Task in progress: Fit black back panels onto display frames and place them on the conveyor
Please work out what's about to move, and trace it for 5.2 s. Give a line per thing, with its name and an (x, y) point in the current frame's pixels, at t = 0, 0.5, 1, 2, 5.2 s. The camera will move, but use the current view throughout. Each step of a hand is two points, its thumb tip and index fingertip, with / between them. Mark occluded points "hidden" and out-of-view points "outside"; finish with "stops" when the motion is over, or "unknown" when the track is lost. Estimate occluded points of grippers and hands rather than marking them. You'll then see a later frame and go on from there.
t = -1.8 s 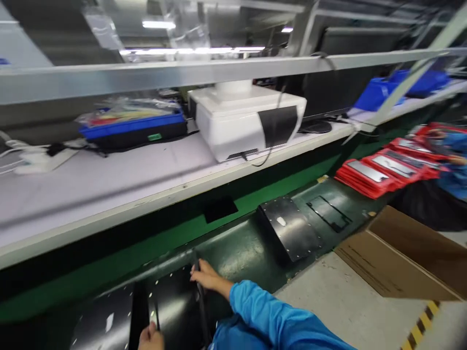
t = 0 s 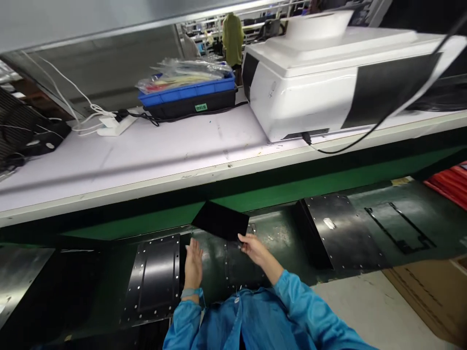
glossy black panel: (220, 221) (225, 269) (234, 264) (242, 262) (239, 260)
left hand: (188, 246)/(197, 237) (185, 269)/(210, 262) (226, 266)/(233, 259) (230, 280)/(227, 281) (238, 275)/(235, 268)
right hand: (236, 234)/(246, 240) (251, 275)/(249, 273) (253, 255)/(246, 262) (244, 249)/(246, 248) unknown

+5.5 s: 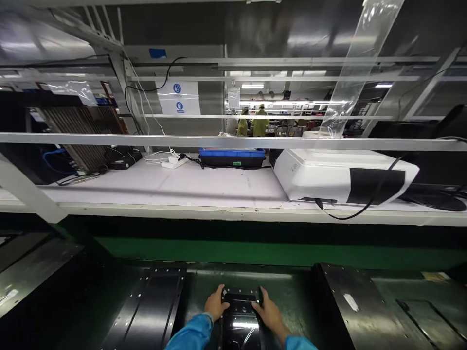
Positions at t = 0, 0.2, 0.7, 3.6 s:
glossy black panel: (241, 326) (243, 321) (242, 311) (232, 348)
black display frame with screw holes: (241, 321) (243, 316) (242, 307) (232, 341)
left hand: (225, 308)/(224, 287) (227, 302)/(225, 289) (228, 297)/(224, 288) (222, 349)/(220, 335)
right hand: (257, 307)/(260, 294) (255, 301)/(255, 292) (253, 299)/(255, 293) outside

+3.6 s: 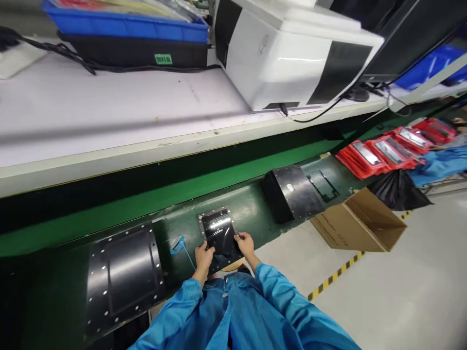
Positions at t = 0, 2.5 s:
glossy black panel: (221, 242) (263, 223)
black display frame with screw holes: (220, 239) (263, 225)
left hand: (214, 247)/(210, 240) (255, 224)/(243, 213)
right hand: (238, 235)/(239, 235) (276, 208)/(280, 213)

